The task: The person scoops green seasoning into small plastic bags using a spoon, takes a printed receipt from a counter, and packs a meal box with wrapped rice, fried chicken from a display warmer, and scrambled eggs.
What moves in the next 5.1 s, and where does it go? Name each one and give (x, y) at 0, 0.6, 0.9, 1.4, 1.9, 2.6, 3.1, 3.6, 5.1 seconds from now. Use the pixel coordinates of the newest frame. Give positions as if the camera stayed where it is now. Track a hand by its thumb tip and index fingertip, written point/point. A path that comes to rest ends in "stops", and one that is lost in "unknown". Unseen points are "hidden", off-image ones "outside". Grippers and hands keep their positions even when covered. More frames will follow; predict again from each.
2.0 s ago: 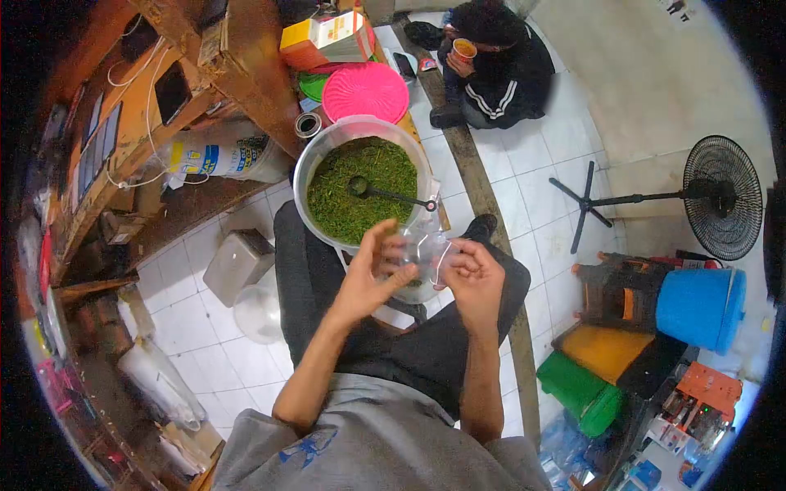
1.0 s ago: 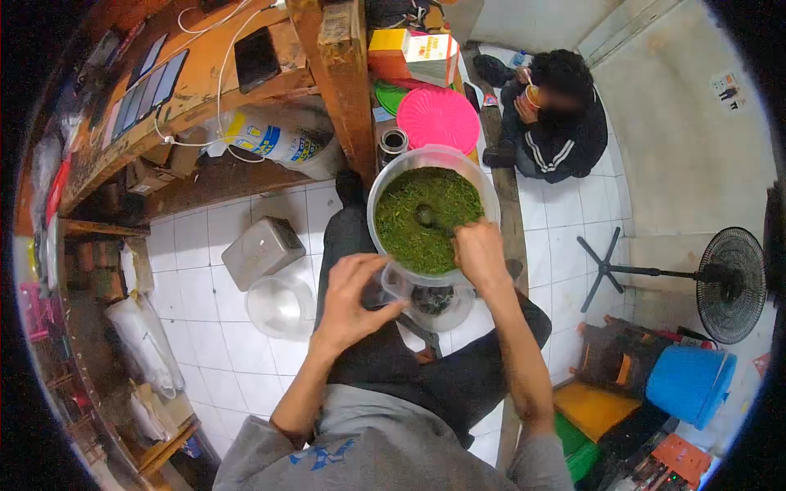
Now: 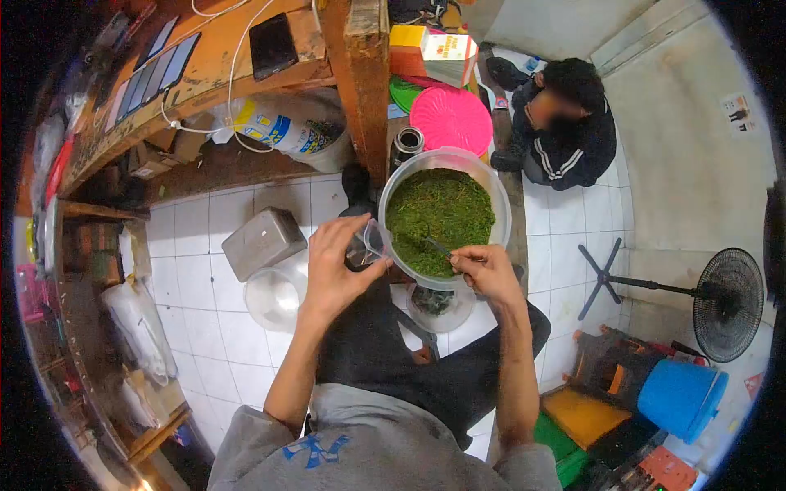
black long-handled spoon: (436, 247) (478, 229) (491, 223) hidden hidden (464, 243) stops
small clear plastic bag: (368, 243) (446, 216) (443, 215) (452, 215) (469, 247) (479, 324) hidden hidden hidden
left hand: (383, 261)/(367, 219) (454, 230)/(440, 193) (452, 228)/(439, 193) (452, 233)/(426, 177) (466, 226)/(464, 222) (476, 320)/(476, 311) (445, 330)/(443, 311) (454, 330)/(453, 316) (477, 314)/(471, 313)
right hand: (453, 260)/(451, 259) (492, 265)/(493, 250) (500, 261)/(501, 245) (472, 224)/(476, 218) (498, 250)/(503, 238) (492, 325)/(498, 315) (480, 251)/(486, 247) (478, 251)/(477, 247) (494, 317)/(499, 316)

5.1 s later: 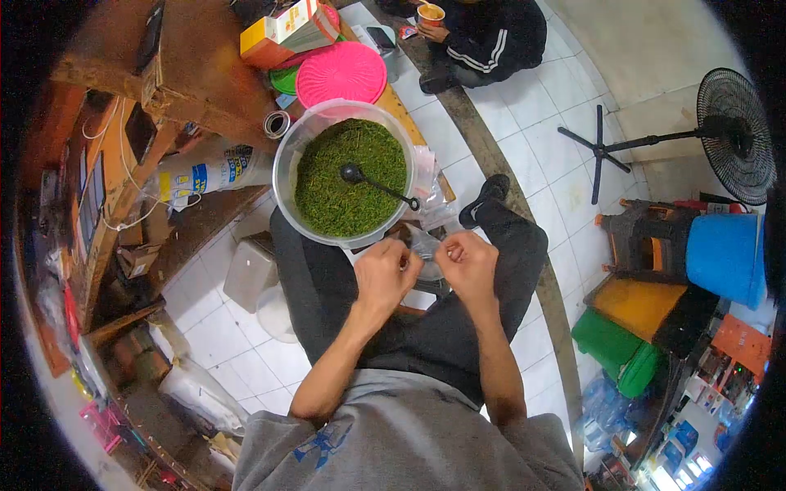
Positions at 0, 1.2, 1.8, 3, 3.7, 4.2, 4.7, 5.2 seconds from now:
black long-handled spoon: (377, 187) (377, 187) (335, 186) (385, 159) (361, 197) stops
small clear plastic bag: (424, 255) (371, 284) (273, 265) (312, 176) (327, 193) (350, 219) hidden hidden
left hand: (413, 254)/(406, 255) (386, 301)/(374, 258) (294, 272)/(257, 244) (330, 188)/(293, 154) (317, 179)/(323, 175) (347, 213)/(346, 213) (398, 282)/(395, 264) (427, 265)/(429, 258)
right hand: (439, 249)/(443, 245) (393, 280)/(388, 263) (351, 195)/(343, 187) (388, 186)/(381, 168) (338, 180)/(334, 169) (360, 212)/(361, 190) (434, 212)/(441, 201) (432, 185)/(434, 180)

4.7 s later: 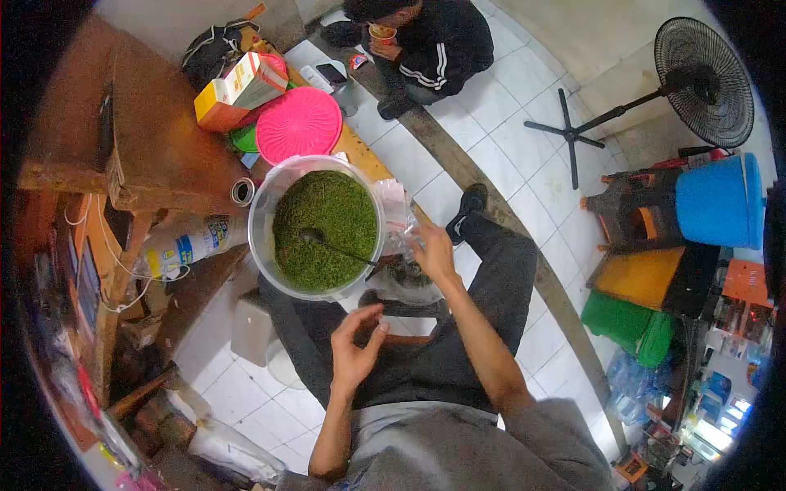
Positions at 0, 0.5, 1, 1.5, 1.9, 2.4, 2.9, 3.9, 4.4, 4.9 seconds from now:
black long-handled spoon: (335, 248) (335, 248) (335, 248) (335, 248) (335, 248) (335, 248) (335, 248) (322, 242) (325, 236) (331, 245)
small clear plastic bag: hidden (398, 226) (402, 233) (409, 241) (407, 263) (413, 265) (425, 280) (307, 332) (260, 324) (250, 295)
left hand: (386, 325)/(379, 308) (412, 301)/(414, 293) (401, 246)/(403, 243) (408, 240)/(410, 241) (412, 260)/(414, 262) (416, 268)/(416, 277) (420, 295)/(408, 269) (326, 338)/(293, 315) (283, 332)/(246, 314) (267, 300)/(233, 282)
right hand: (412, 244)/(417, 232) (405, 217)/(406, 212) (406, 213)/(405, 213) (418, 240)/(420, 227) (421, 266)/(413, 249) (425, 265)/(420, 256) (442, 283)/(438, 264) (333, 257)/(326, 246) (336, 244)/(326, 238) (331, 257)/(331, 251)

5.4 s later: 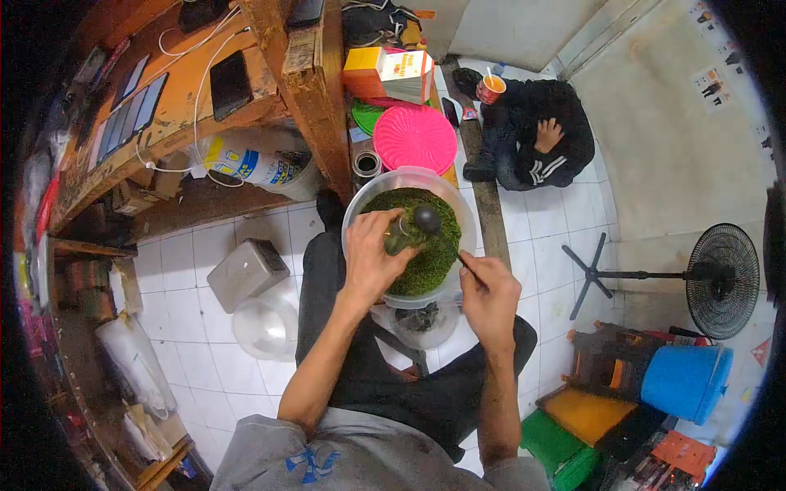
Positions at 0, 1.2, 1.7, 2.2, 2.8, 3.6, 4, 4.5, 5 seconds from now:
black long-handled spoon: (443, 238) hidden (422, 251) stops
small clear plastic bag: (403, 234) (422, 252) (457, 330) hidden hidden hidden hidden hidden hidden
small clear plastic bag: hidden hidden hidden hidden (469, 307) (450, 327) (463, 329) (463, 321) (423, 318)
left hand: (416, 246)/(401, 213) (415, 236)/(417, 235) (449, 330)/(448, 322) (428, 346)/(430, 328) (460, 314)/(458, 316) (449, 331)/(446, 335) (456, 337)/(449, 330) (444, 323)/(440, 293) (426, 335)/(426, 297)
right hand: (465, 271)/(463, 254) (439, 249)/(446, 230) (463, 335)/(472, 321) (455, 272)/(459, 269) (476, 314)/(480, 313) (459, 331)/(460, 320) (476, 327)/(486, 311) (479, 333)/(482, 321) (447, 306)/(448, 290)

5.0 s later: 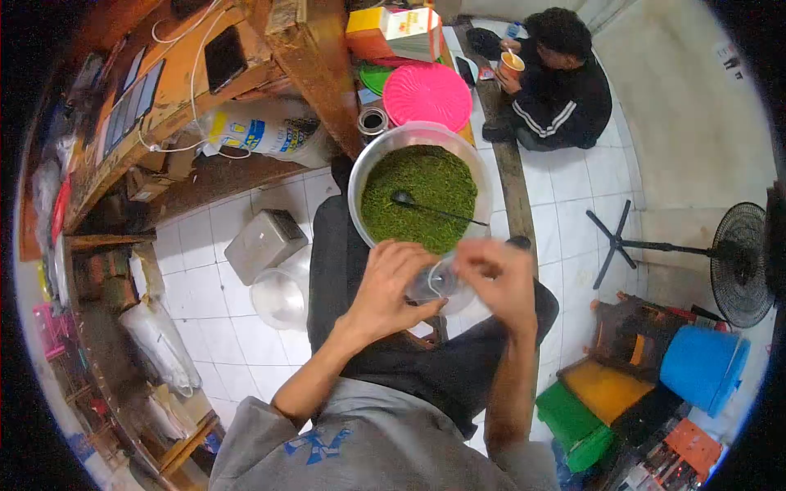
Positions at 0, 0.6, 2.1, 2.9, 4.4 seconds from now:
black long-handled spoon: (435, 210) (431, 214) (457, 203) hidden (441, 217)
small clear plastic bag: (432, 281) (325, 248) (414, 189) (398, 192) (492, 275)
left hand: (436, 301)/(435, 258) (339, 264)/(315, 227) (425, 203)/(407, 170) (413, 209)/(374, 152) (413, 296)/(411, 295)
right hand: (458, 268)/(459, 251) (458, 236)/(452, 225) (471, 233)/(470, 217) (417, 202)/(418, 190) (491, 284)/(505, 269)

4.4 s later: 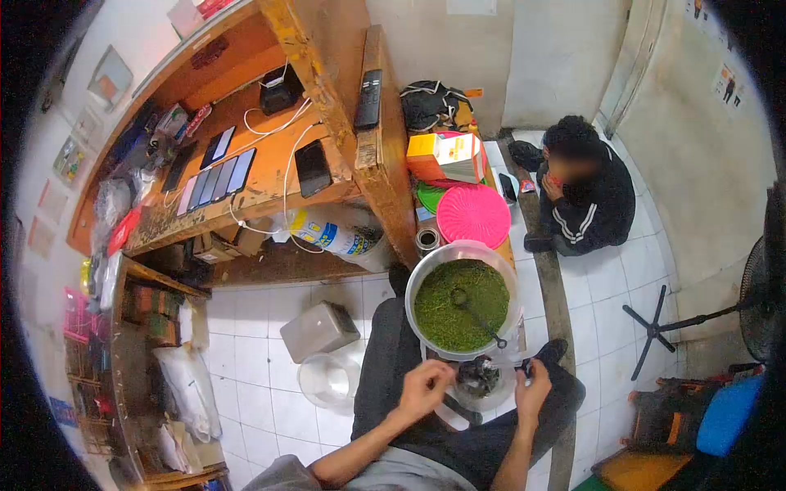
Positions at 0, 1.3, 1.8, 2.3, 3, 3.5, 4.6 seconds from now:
black long-handled spoon: (476, 317) (476, 317) (476, 317) (476, 317) (476, 317) (476, 317) (456, 312)
small clear plastic bag: hidden (504, 357) (467, 408) (462, 421) (463, 402) (442, 400) (400, 321)
left hand: (450, 376)/(449, 375) (462, 397)/(462, 391) (466, 403)/(466, 404) (459, 422)/(455, 427) (445, 408)/(444, 379) (446, 414)/(448, 386) (412, 332)/(397, 300)
right hand: (520, 374)/(533, 361) (509, 364)/(511, 362) (468, 413)/(477, 400) (468, 424)/(470, 414) (475, 413)/(482, 400) (461, 389)/(461, 380) (470, 324)/(469, 319)

